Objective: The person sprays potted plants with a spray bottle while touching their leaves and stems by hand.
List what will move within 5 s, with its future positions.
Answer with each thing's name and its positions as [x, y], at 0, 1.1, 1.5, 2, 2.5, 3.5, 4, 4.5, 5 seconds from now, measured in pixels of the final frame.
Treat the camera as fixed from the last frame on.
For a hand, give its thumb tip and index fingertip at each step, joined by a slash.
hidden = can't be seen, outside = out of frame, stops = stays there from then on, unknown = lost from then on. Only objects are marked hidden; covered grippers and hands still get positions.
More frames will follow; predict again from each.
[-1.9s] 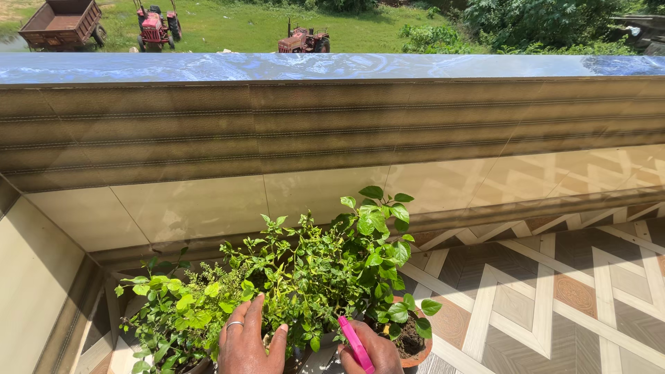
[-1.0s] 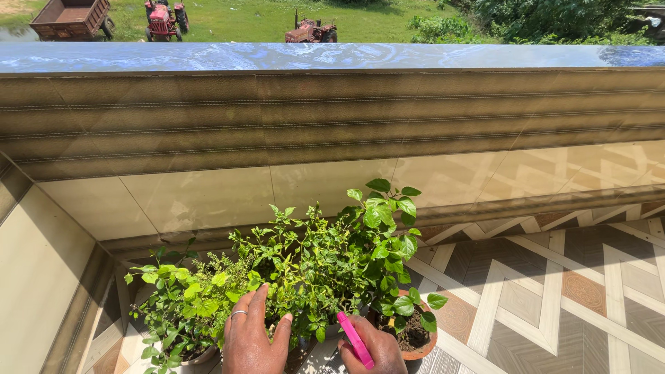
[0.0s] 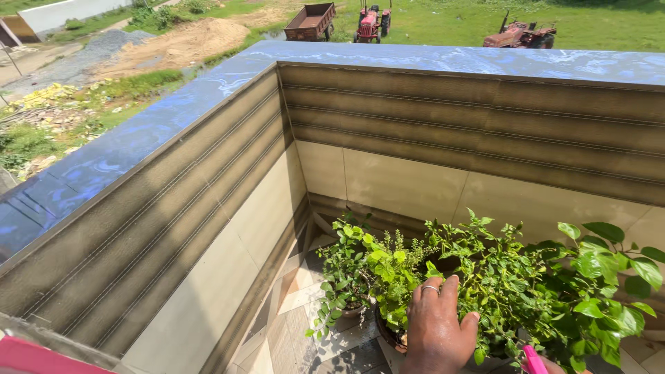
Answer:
pink spray bottle: [536, 365] outside outside outside outside outside stops
left hand: [471, 315]/[447, 275] [474, 318]/[455, 284] [472, 321]/[455, 288] [472, 320]/[457, 292] [471, 317]/[458, 296] [475, 320]/[459, 285] [472, 318]/[453, 284] stops
right hand: [510, 350]/[519, 328] outside/[525, 355] outside/[525, 360] outside/[524, 363] outside/[529, 362] outside/[530, 361] outside/[533, 362] stops

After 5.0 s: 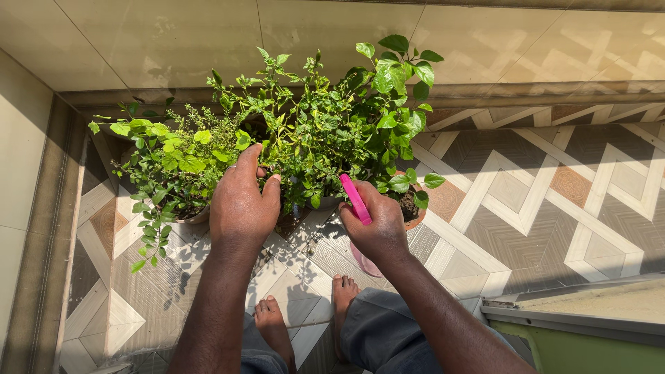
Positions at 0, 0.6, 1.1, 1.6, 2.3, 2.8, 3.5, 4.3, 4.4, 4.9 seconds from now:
pink spray bottle: [361, 209] [356, 213] [355, 214] [354, 217] [361, 216] [374, 208] [367, 210] [365, 212] [364, 214] [386, 219]
left hand: [275, 180]/[255, 147] [277, 179]/[258, 143] [279, 179]/[258, 142] [276, 178]/[255, 142] [275, 178]/[254, 143] [276, 180]/[255, 145] [278, 175]/[264, 150] [276, 173]/[260, 154] [279, 171]/[261, 152] [270, 192]/[247, 164]
right hand: [341, 208]/[345, 188] [339, 214]/[342, 201] [340, 216]/[341, 200] [341, 218]/[341, 203] [342, 215]/[340, 195] [350, 202]/[354, 182] [350, 204]/[352, 185] [348, 207]/[351, 192] [346, 209]/[349, 193] [362, 213]/[364, 195]

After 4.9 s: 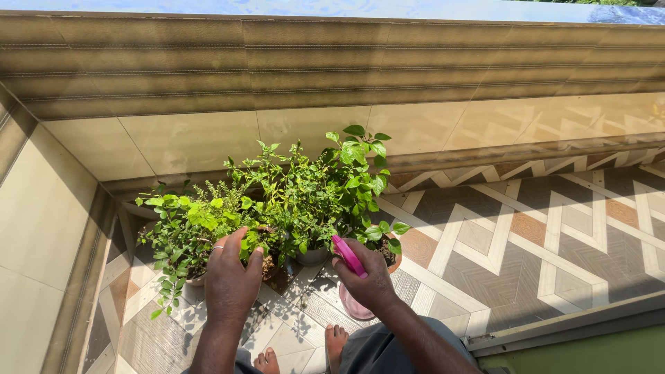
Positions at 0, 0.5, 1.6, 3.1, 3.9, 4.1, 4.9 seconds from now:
pink spray bottle: [354, 265] [354, 290] [341, 274] stops
left hand: [261, 249]/[243, 228] [247, 276]/[230, 254] [262, 264]/[240, 238] [268, 242]/[246, 220] [269, 242]/[250, 228] [268, 243]/[249, 229] [245, 261]/[225, 235]
right hand: [334, 261]/[336, 247] [333, 284]/[333, 266] [321, 271]/[325, 257] [318, 271]/[319, 254] stops

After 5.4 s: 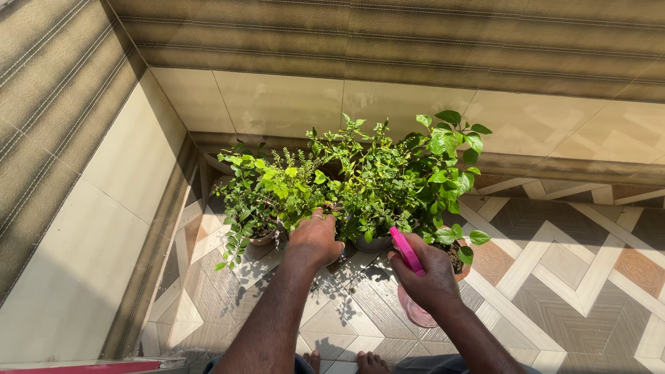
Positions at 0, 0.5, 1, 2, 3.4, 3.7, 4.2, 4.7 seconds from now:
left hand: [342, 248]/[329, 216] [334, 271]/[328, 254] [339, 257]/[330, 228] [346, 237]/[330, 212] [339, 236]/[315, 215] [339, 236]/[316, 212] [339, 229]/[314, 209] [337, 217]/[314, 210]
right hand: [391, 256]/[393, 237] [390, 257]/[393, 237] [392, 258]/[392, 241] [389, 262]/[393, 248] stops

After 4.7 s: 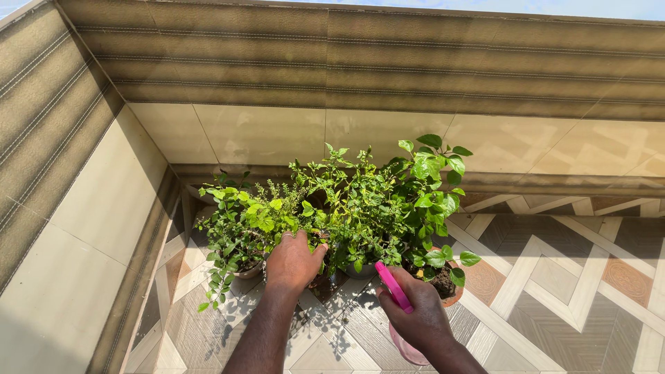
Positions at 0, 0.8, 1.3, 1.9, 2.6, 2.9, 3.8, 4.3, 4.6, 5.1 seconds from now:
left hand: [325, 246]/[300, 239] [323, 244]/[301, 234] [326, 243]/[304, 228] [352, 254]/[329, 226] [354, 261]/[336, 221] stops

